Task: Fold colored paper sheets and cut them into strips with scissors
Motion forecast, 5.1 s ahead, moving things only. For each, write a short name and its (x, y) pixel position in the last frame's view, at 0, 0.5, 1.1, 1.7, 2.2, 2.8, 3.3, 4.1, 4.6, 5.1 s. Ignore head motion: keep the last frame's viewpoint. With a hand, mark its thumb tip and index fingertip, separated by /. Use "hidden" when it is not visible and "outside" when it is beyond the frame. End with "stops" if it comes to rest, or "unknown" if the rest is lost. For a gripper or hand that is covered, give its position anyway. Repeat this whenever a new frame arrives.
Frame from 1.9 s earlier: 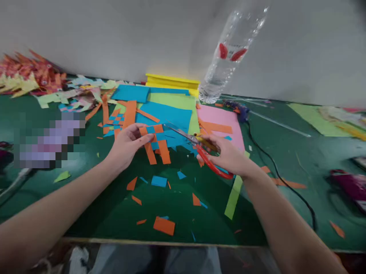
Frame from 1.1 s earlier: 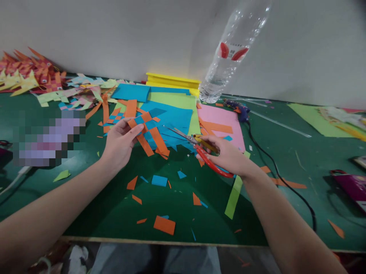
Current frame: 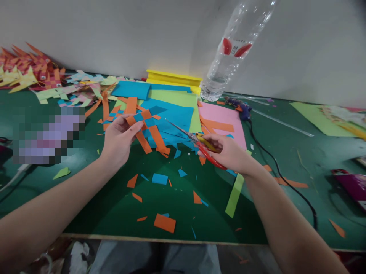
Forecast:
scissors with red and yellow handles: (199, 144) (197, 151) (195, 153) (195, 149) (194, 157) (194, 161) (222, 121) (220, 121) (216, 123) (210, 128)
orange and blue woven paper piece: (146, 128) (148, 129) (148, 130) (147, 129) (152, 132) (151, 130) (159, 144) (160, 146) (160, 148) (160, 149)
left hand: (144, 122)/(136, 118) (145, 123)/(136, 118) (147, 125)/(138, 121) (145, 123)/(135, 121) (149, 128)/(140, 126) (148, 127)/(141, 126) (155, 129)/(157, 134) (153, 126)/(153, 136) (158, 135)/(159, 136) (156, 136)/(158, 135)
right hand: (196, 152)/(196, 144) (195, 163)/(191, 145) (196, 164)/(191, 150) (193, 167)/(193, 146) (195, 169)/(190, 151) (201, 170)/(194, 158) (219, 131)/(226, 123) (217, 132)/(223, 124) (213, 135)/(221, 126) (210, 140)/(215, 128)

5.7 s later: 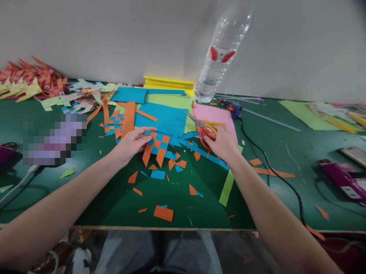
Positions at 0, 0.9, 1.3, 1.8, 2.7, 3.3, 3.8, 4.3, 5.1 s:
orange and blue woven paper piece: (158, 147) (160, 146) (159, 148) (160, 146) (163, 157) stops
left hand: (154, 136)/(157, 130) (154, 136)/(158, 131) (154, 136)/(158, 131) (152, 133)/(158, 131) (162, 143)/(163, 140) (149, 133)/(150, 133) (126, 120)/(125, 128) (115, 116)/(114, 121) (85, 105)/(89, 105)
right hand: (205, 136)/(208, 127) (203, 133)/(208, 130) (202, 133)/(206, 129) (203, 132)/(208, 127) (170, 160)/(168, 147) (177, 160)/(175, 154) (184, 154)/(183, 149) (180, 158)/(179, 155) (177, 162)/(177, 159)

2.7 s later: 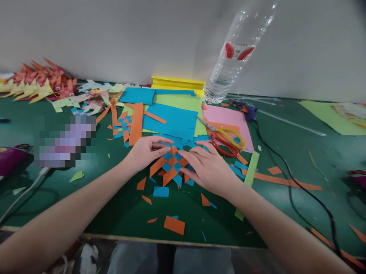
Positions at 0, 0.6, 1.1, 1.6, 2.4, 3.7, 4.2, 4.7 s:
tiny googly eye sticker: hidden hidden hidden hidden hidden hidden (145, 112) (177, 140)
left hand: (173, 149)/(173, 145) (158, 138)/(159, 137) (134, 124)/(133, 132) (123, 119)/(122, 124) (94, 108)/(97, 107) unknown
right hand: (182, 169)/(179, 154) (188, 168)/(185, 161) (197, 163)/(195, 157) (192, 167)/(191, 162) (189, 170)/(187, 166) (190, 168)/(187, 165) (192, 160)/(188, 160) (183, 148)/(178, 144)

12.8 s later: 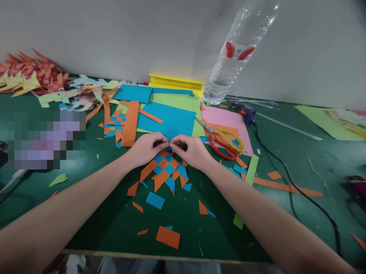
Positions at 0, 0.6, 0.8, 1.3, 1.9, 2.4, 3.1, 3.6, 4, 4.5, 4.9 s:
left hand: (169, 143)/(167, 148) (168, 144)/(167, 149) (168, 143)/(167, 149) (167, 143)/(167, 148) (171, 142)/(169, 147) (170, 141)/(171, 144) (171, 141)/(171, 144) (171, 140)/(170, 144) (172, 140)/(170, 144) (171, 140)/(169, 143) (169, 136)/(167, 140)

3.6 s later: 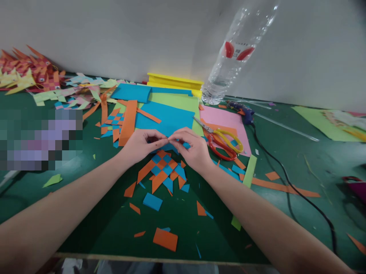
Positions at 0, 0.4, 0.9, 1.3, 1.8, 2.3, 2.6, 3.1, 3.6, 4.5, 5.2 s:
tiny googly eye sticker: (168, 139) (168, 139) (168, 138) (167, 142) (170, 138) (173, 133) (172, 137) stops
left hand: (170, 141)/(168, 144) (170, 140)/(168, 144) (169, 140)/(167, 144) (167, 136)/(165, 140) (166, 135)/(165, 139) (169, 139)/(168, 135) (170, 141)/(171, 139) (170, 139)/(168, 137) (171, 138)/(169, 135) (172, 138)/(169, 145) (171, 140)/(167, 145)
right hand: (171, 140)/(167, 142) (170, 141)/(167, 141) (171, 141)/(166, 142) (169, 144)/(167, 145) (162, 153)/(161, 155) (174, 132)/(173, 137) (172, 135)/(174, 144) (171, 135)/(172, 141) (170, 137)/(170, 139) (171, 137)/(169, 139) (170, 140)/(168, 139)

